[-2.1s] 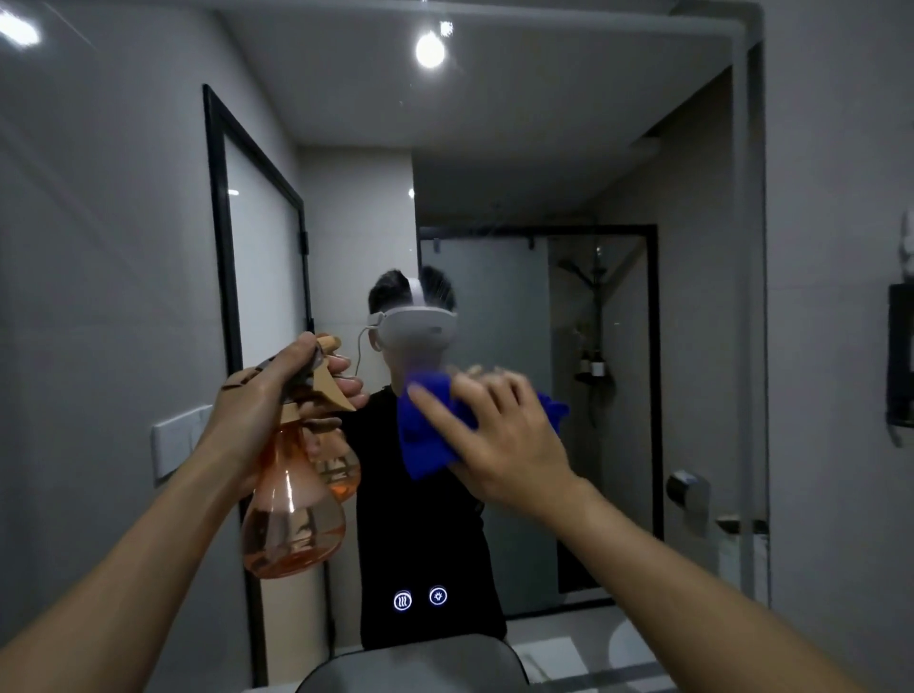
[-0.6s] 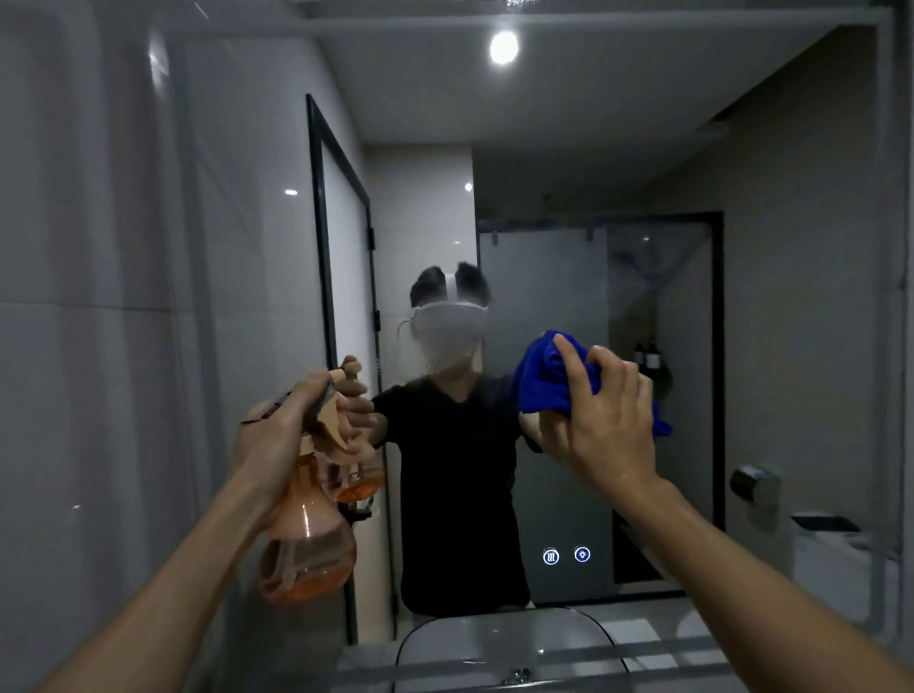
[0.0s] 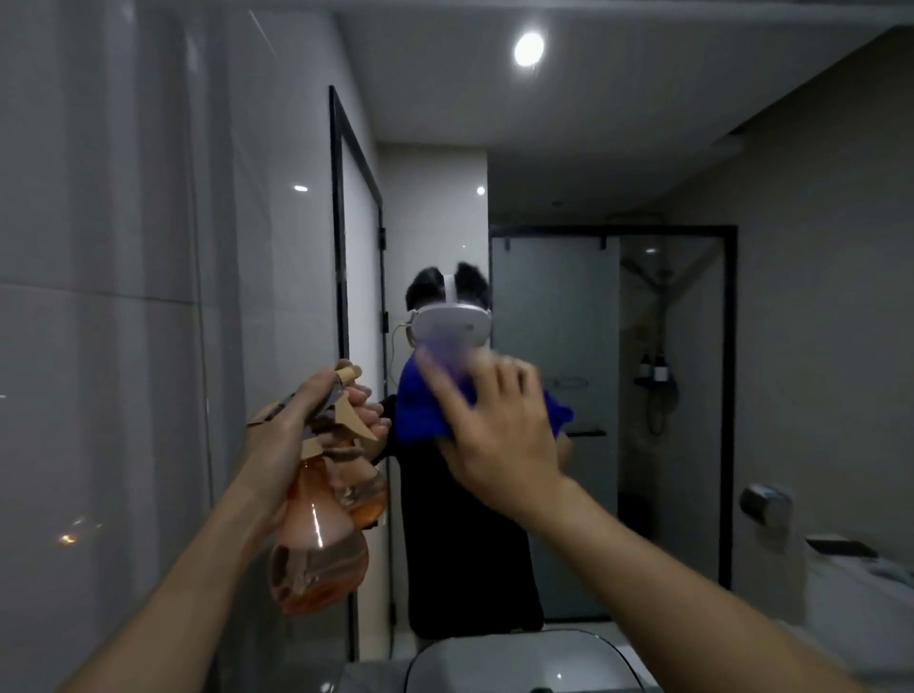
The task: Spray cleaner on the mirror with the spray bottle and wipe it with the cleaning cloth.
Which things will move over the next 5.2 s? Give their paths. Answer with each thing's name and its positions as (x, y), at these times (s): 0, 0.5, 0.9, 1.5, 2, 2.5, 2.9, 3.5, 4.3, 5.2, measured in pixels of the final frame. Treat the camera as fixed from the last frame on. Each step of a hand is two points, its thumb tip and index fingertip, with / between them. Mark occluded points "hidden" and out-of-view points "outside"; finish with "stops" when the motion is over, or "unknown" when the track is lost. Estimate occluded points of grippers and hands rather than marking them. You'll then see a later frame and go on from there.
orange spray bottle: (316, 512) (319, 515) (319, 512) (322, 518) (199, 615) (160, 661) outside outside (180, 670) (896, 667)
blue cleaning cloth: (454, 400) (575, 244) (511, 465) (472, 382) (499, 461) (420, 325) (306, 464) (251, 422) (352, 431) (894, 388)
left hand: (337, 371)/(368, 388) (335, 373)/(368, 392) (332, 371)/(368, 394) (333, 376)/(365, 396) (197, 436)/(245, 464) (131, 460)/(187, 481) (111, 494)/(192, 505) (96, 494)/(165, 511) (155, 462)/(213, 487) (825, 466)/(855, 498)
right hand: (436, 418)/(435, 344) (551, 246)/(595, 179) (500, 468)/(483, 421) (449, 395)/(450, 327) (476, 477)/(468, 412) (395, 341)/(408, 271) (284, 495)/(243, 437) (228, 454)/(181, 393) (330, 458)/(300, 400) (904, 418)/outside

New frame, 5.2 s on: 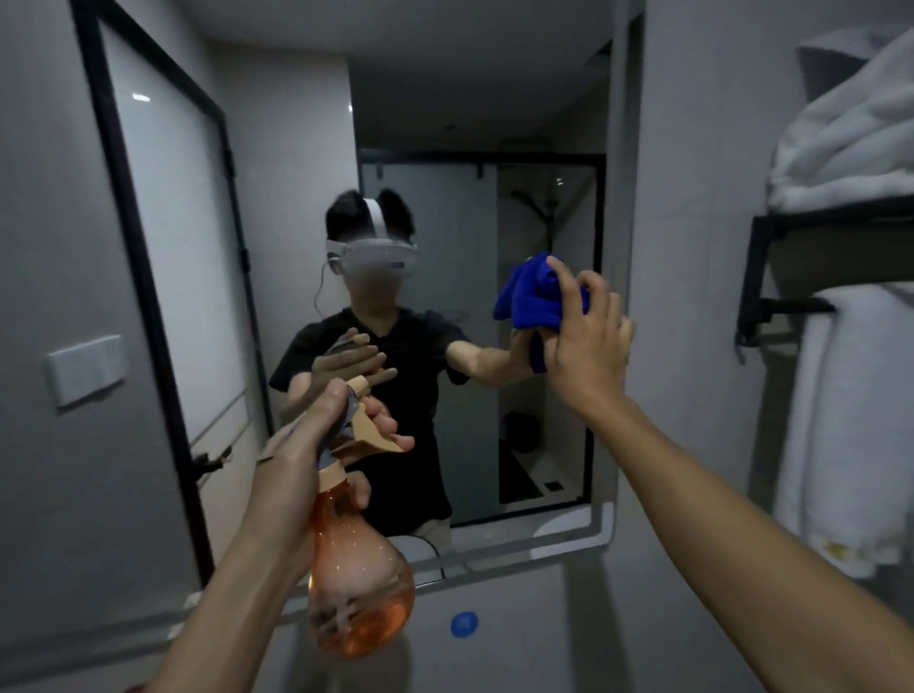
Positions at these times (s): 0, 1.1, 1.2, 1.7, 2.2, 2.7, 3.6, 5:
orange spray bottle: (350, 540) (507, 634) (512, 630) (487, 627) (466, 627) (456, 648) (430, 640) (270, 668)
blue cleaning cloth: (543, 306) (546, 394) (505, 466) (595, 359) (595, 360) (542, 559) (545, 342) (413, 598)
left hand: (348, 379)/(384, 406) (505, 481)/(531, 508) (501, 478)/(525, 503) (477, 479)/(501, 503) (458, 480)/(481, 502) (447, 500)/(471, 523) (423, 494)/(443, 509) (282, 508)/(314, 528)
right hand: (553, 333)/(558, 261) (561, 415)/(563, 361) (527, 498)/(508, 449) (613, 380)/(617, 329) (611, 375)/(621, 320) (560, 595)/(521, 541) (559, 359)/(558, 293) (424, 646)/(378, 583)

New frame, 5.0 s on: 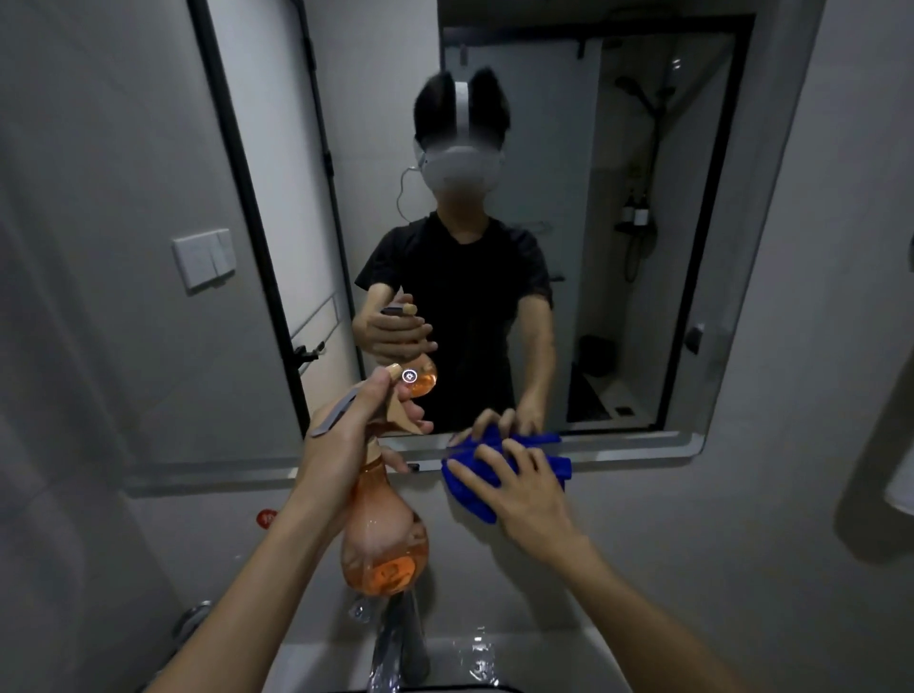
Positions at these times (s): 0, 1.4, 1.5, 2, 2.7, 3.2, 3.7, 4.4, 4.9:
orange spray bottle: (380, 500) (259, 502) (256, 501) (197, 498) (190, 539) (138, 544) (77, 553) (112, 527) (152, 510)
blue cleaning cloth: (493, 477) (429, 425) (493, 416) (324, 329) (547, 316) (489, 292) (280, 415) (255, 321) (313, 341)
left hand: (386, 371)/(414, 393) (263, 377)/(292, 401) (262, 376)/(292, 403) (199, 374)/(234, 394) (210, 414)/(243, 440) (156, 421)/(186, 443) (83, 433)/(133, 443) (118, 410)/(159, 426) (158, 397)/(201, 416)
right hand: (501, 517)/(462, 460) (449, 455)/(433, 393) (515, 446)/(504, 382) (318, 350)/(290, 293) (556, 343)/(586, 298) (492, 318)/(523, 253) (281, 434)/(254, 385) (265, 338)/(234, 281) (339, 358)/(304, 305)

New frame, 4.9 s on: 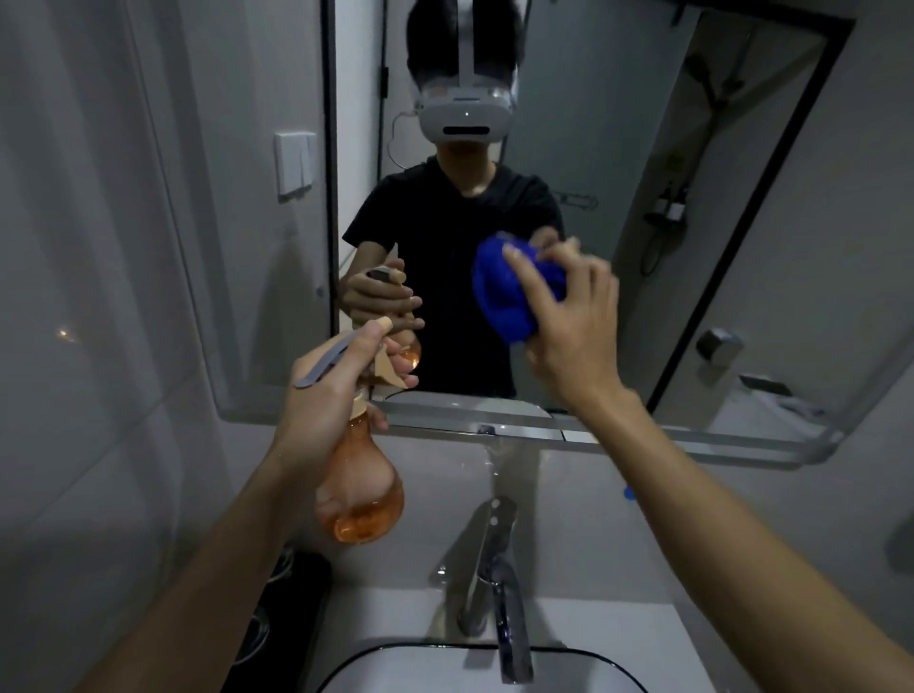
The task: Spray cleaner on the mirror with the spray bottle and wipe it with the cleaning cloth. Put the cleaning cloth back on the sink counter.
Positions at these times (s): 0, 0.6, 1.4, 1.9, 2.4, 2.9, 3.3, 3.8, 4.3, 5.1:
orange spray bottle: (357, 450) (262, 484) (189, 463) (149, 482) (127, 502) (100, 510) (85, 544) (164, 555) outside outside
blue cleaning cloth: (514, 287) (459, 431) (396, 176) (390, 338) (340, 397) (265, 108) (279, 403) (432, 400) (430, 633) outside
left hand: (375, 322)/(400, 351) (284, 336)/(310, 368) (184, 308)/(225, 341) (128, 320)/(181, 345) (105, 329)/(168, 355) (107, 337)/(156, 367) (89, 368)/(146, 391) (168, 393)/(203, 401) (210, 587)/(206, 572) outside
right hand: (536, 311)/(521, 244) (461, 463)/(428, 408) (382, 203)/(386, 106) (395, 340)/(357, 293) (333, 412)/(295, 378) (260, 137)/(236, 30) (272, 436)/(223, 400) (427, 425)/(382, 389) (406, 598)/(409, 565) outside

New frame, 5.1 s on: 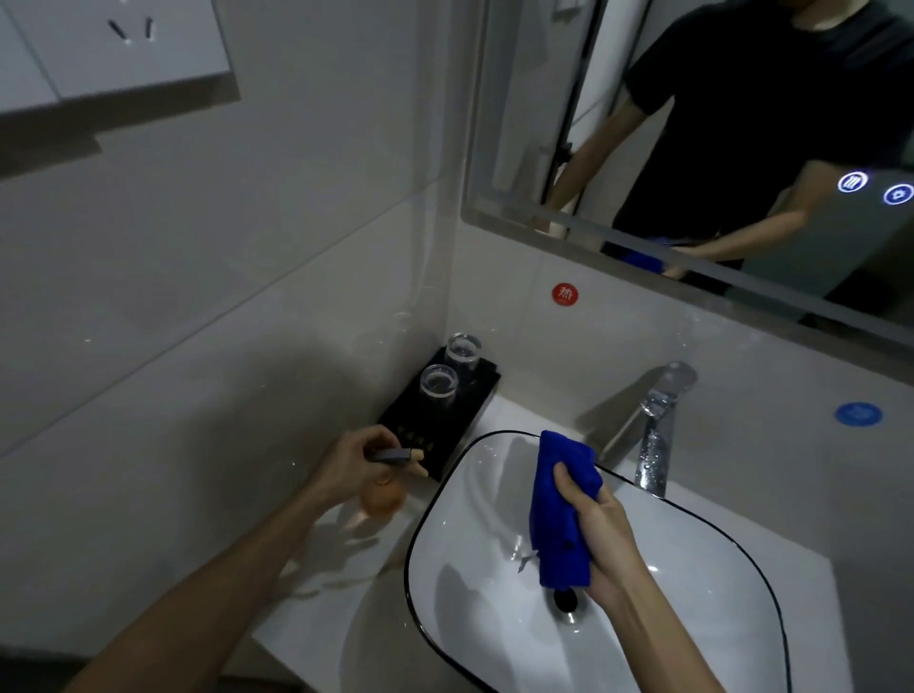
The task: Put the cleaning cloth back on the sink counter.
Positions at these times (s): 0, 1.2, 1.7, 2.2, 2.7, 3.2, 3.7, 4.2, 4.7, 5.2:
blue cleaning cloth: (561, 507) (669, 568) (746, 590) (735, 592) (748, 609) outside hidden hidden hidden hidden
left hand: (387, 478)/(399, 453) (644, 487)/(675, 507) (756, 540)/(727, 522) (744, 510)/(706, 485) (720, 632)/(749, 572) outside unknown
right hand: (551, 471)/(550, 465) (710, 533)/(687, 502) (828, 531)/(797, 531) (816, 539)/(791, 542) (769, 667)/(757, 597) outside unknown

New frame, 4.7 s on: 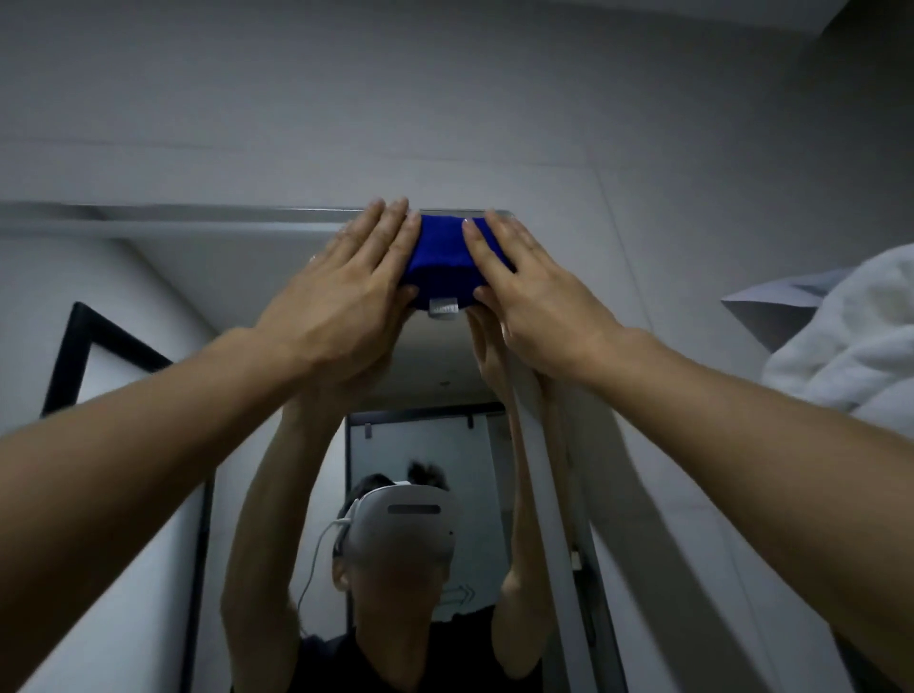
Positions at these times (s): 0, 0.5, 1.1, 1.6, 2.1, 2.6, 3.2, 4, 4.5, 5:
blue cleaning cloth: (446, 261) (443, 258) (497, 551) outside outside outside (528, 659) (475, 270) (453, 221) (350, 226)
left hand: (416, 278)/(407, 209) (423, 252)/(413, 193) (448, 627)/(454, 542) outside unknown
right hand: (481, 284)/(474, 216) (458, 240)/(467, 207) (546, 592)/(542, 515) outside outside outside outside/(570, 602) (516, 279)/(498, 221) (496, 249)/(478, 170) (382, 241)/(375, 176)

